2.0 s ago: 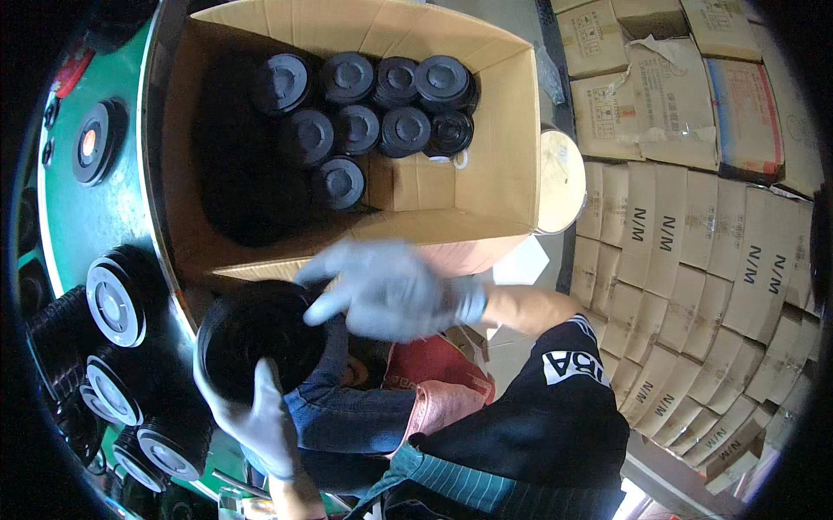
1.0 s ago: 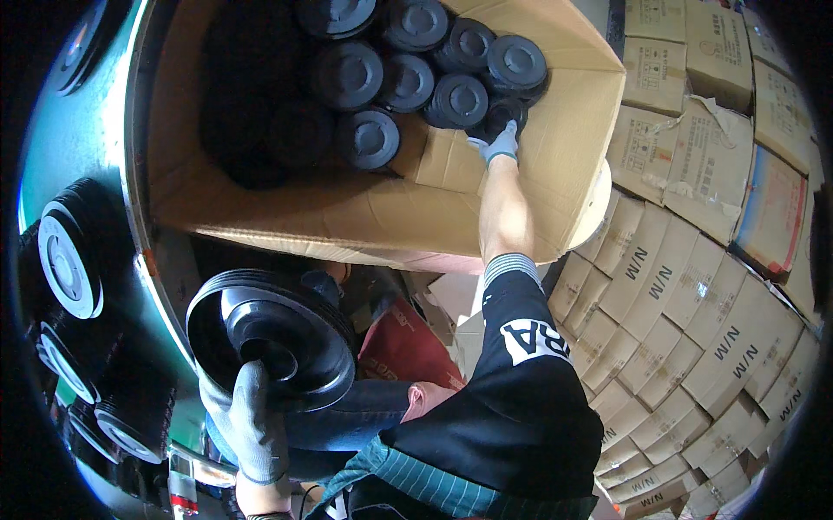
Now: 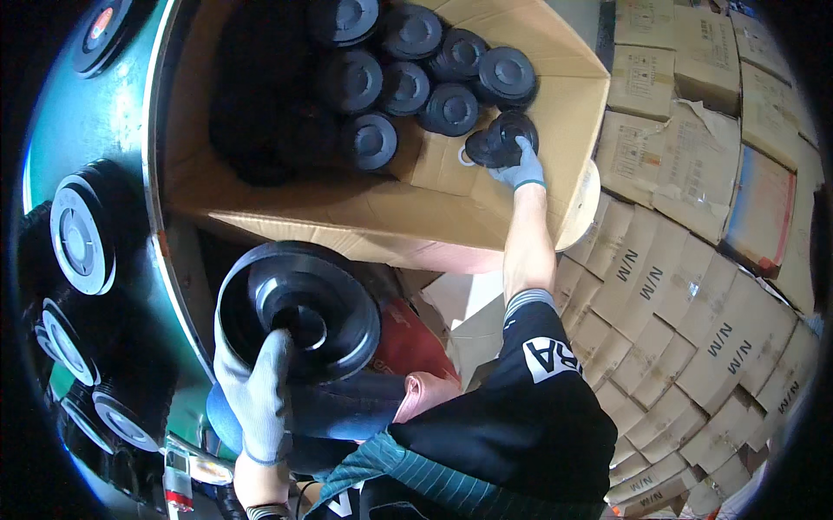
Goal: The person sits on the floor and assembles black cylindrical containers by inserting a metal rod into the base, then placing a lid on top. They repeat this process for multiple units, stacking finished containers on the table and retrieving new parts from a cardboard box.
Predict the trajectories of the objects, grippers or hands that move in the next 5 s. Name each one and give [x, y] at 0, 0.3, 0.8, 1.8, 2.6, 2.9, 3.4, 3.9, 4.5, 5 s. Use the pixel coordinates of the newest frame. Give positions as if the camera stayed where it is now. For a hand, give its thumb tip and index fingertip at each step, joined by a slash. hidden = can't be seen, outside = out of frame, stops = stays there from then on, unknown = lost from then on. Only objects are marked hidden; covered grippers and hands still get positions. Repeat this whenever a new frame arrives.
short stack of black lids: [298, 312] [288, 289] [312, 359] [98, 300] hidden hidden hidden hidden hidden hidden
stack of black lids: [502, 140] [485, 186] [458, 271] hidden [38, 305] [49, 265] [50, 266] [57, 244] [55, 245] [58, 232]
round orange sticker: hidden hidden [412, 238] [52, 283] [45, 250] [44, 278] [150, 192] hidden hidden hidden
left hand: [281, 333]/[240, 284] [296, 335]/[267, 300] [314, 365]/[206, 349] [69, 322]/[61, 241] [68, 263]/[85, 216] [75, 264]/[89, 209] [65, 277]/[83, 222] [73, 273]/[91, 221] [83, 255]/[105, 205] [76, 253]/[112, 203]
right hand: [519, 134]/[509, 137] [517, 185]/[494, 160] [422, 245]/[360, 217] [118, 295]/[53, 287] unknown

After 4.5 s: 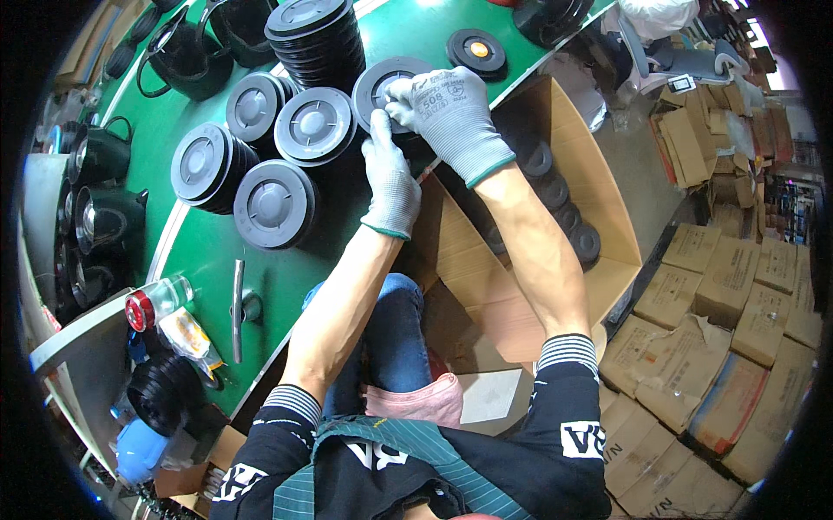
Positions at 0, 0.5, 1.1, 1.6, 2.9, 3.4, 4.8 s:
stack of black lids: [385, 91] [404, 94] stops
round orange sticker: hidden [429, 71] [509, 129] [485, 124] [584, 129] [585, 126] hidden
left hand: [369, 116]/[389, 118] [382, 111]/[393, 122] [386, 148]/[399, 154] [412, 154]/[424, 161] [478, 236]/[500, 239] [491, 248]/[508, 256] [511, 277]/[494, 250]
right hand: [392, 105]/[400, 96] [431, 41]/[422, 38] [516, 135]/[517, 116] [492, 134]/[501, 117] [588, 134]/[599, 117] [591, 131]/[595, 111] [572, 274]/[573, 275]

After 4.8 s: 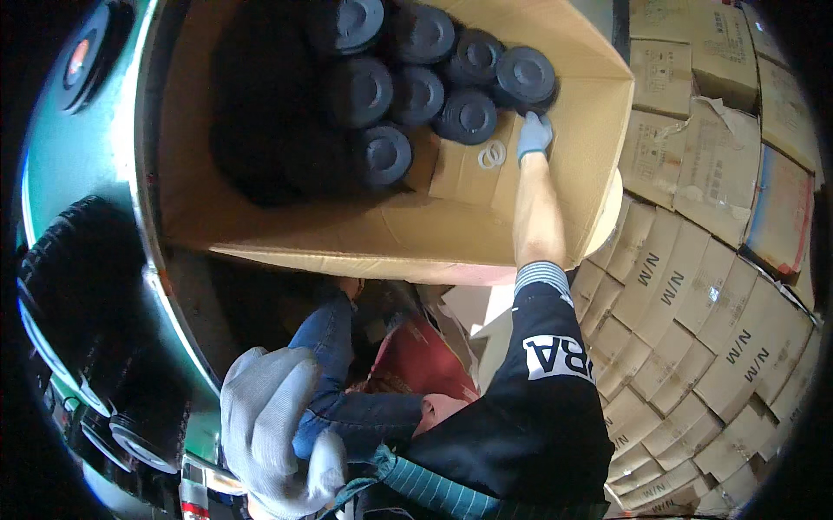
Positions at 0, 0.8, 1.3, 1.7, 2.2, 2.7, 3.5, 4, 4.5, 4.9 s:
stack of black lids: [526, 75] [526, 75] [517, 71] [550, 69] [325, 279] [212, 287] [197, 290] [257, 356] [272, 354] [273, 296]
round orange sticker: hidden hidden hidden hidden [317, 459] hidden hidden outside outside outside
left hand: [350, 436]/[305, 365] [370, 404]/[353, 346] [379, 415]/[363, 357] [359, 397]/[346, 342] [295, 299]/[243, 228] [242, 329]/[127, 280] [224, 336]/[116, 304] [286, 409]/[170, 327] [280, 411]/[177, 314] [319, 432]/[335, 464]
right hand: [530, 111]/[532, 110] [532, 104]/[554, 103] [498, 95]/[526, 62] [528, 98]/[556, 66] [429, 291]/[383, 297] [283, 282]/[280, 280] [310, 199]/[318, 210] outside outside [520, 235]/[320, 196]

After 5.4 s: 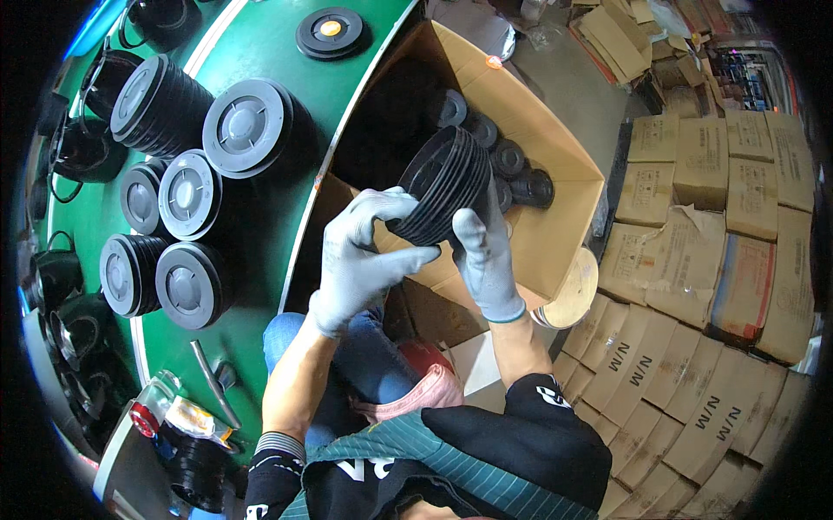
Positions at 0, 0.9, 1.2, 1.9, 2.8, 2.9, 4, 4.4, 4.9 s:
stack of black lids: [440, 186] [350, 151] [171, 182] [182, 191] stops
tall stack of black lids: [532, 188] [532, 188] [532, 188] [532, 188] [546, 194] [551, 197] [531, 191] [535, 187] [549, 189]
left hand: [426, 254]/[418, 212] [349, 227]/[300, 195] [153, 243]/[135, 214] [161, 248]/[141, 212] [375, 298]/[371, 288] [368, 300]/[368, 287] [391, 282]/[387, 269] [397, 276]/[386, 269] [393, 271]/[385, 268]
right hand: [463, 223]/[486, 158] [489, 191]/[427, 132] [490, 219]/[459, 186] [520, 215]/[512, 220] [552, 213]/[542, 221] [560, 217]/[548, 223] [520, 212]/[526, 206] [530, 199]/[528, 195] [521, 192]/[529, 187]

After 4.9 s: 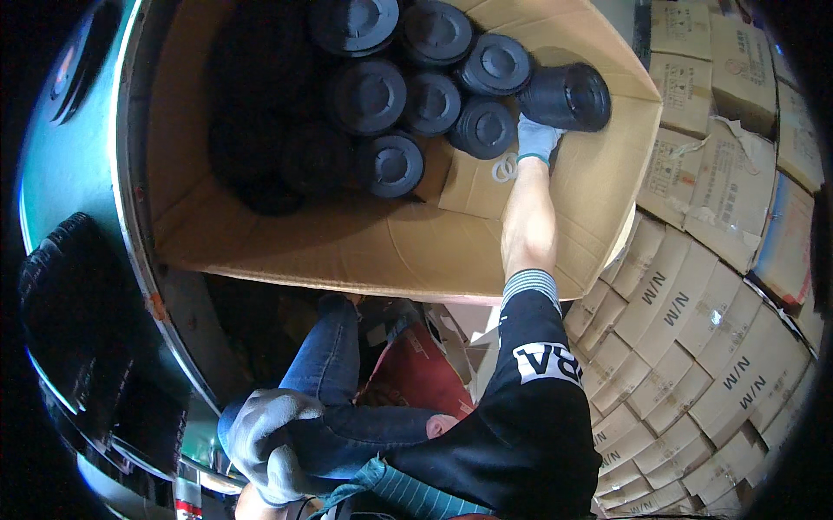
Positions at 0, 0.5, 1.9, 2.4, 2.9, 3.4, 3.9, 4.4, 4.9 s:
tall stack of black lids: [565, 97] [581, 115] outside outside outside outside outside outside [305, 517]
left hand: [292, 460]/[296, 401] [300, 425]/[280, 382] outside outside/[263, 492] [286, 512]/[275, 484] outside/[271, 487] outside/[269, 492] outside/[268, 477] [293, 513]/[260, 475]
right hand: [523, 102]/[534, 93] [541, 115]/[556, 98] [394, 436]/[380, 428] [425, 514]/[379, 493] outside/[310, 513] [308, 513]/[292, 499] outside outside outside

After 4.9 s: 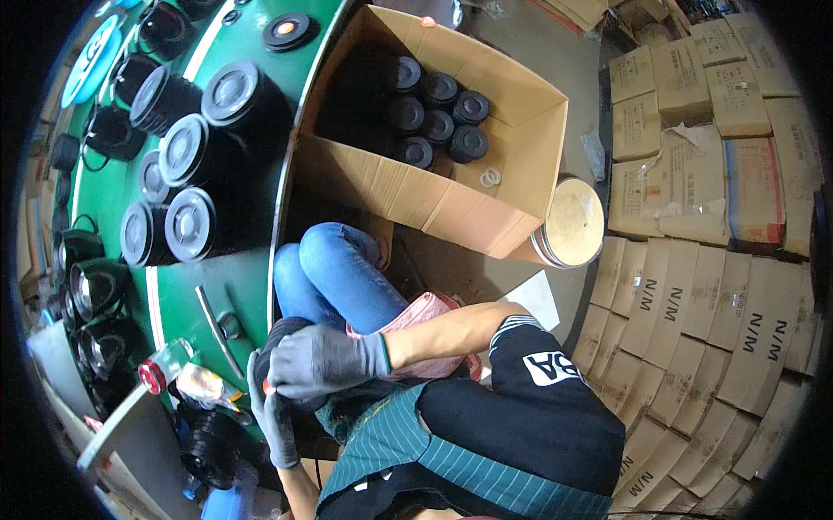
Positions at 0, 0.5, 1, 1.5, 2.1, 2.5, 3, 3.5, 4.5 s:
tall stack of black lids: [289, 357] [285, 362] [282, 348] [285, 357] [289, 375] [286, 364] [300, 383] [310, 384] [235, 337]
round orange sticker: [267, 386] [410, 44] [428, 23] stops
left hand: [271, 388]/[255, 357] [263, 377]/[247, 350] [266, 324]/[254, 316] [261, 341]/[246, 321] [261, 382]/[246, 347] [274, 373]/[250, 357] [281, 412]/[263, 370] [319, 421]/[284, 384] [211, 355]/[207, 314]
right hand: [282, 394]/[277, 378] [411, 47]/[414, 51] [428, 32]/[434, 27] [422, 47]/[434, 25] [298, 349]/[276, 323] [306, 342]/[291, 315] [317, 342]/[292, 320] [331, 377]/[307, 352] [254, 339]/[241, 266]

